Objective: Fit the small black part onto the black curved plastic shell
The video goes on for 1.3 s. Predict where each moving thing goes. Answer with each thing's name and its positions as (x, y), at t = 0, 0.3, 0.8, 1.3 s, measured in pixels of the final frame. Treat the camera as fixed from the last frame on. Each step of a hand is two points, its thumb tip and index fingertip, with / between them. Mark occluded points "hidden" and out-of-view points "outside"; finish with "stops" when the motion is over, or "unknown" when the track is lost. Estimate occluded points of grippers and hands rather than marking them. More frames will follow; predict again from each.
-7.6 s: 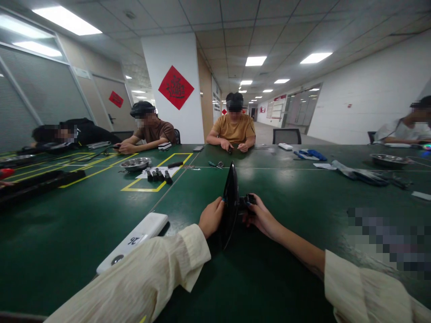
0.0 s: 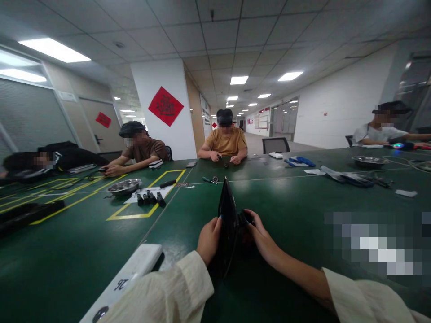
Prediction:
left hand: (223, 217)/(227, 226) (223, 216)/(226, 230) (225, 223)/(227, 234) (223, 224)/(226, 236)

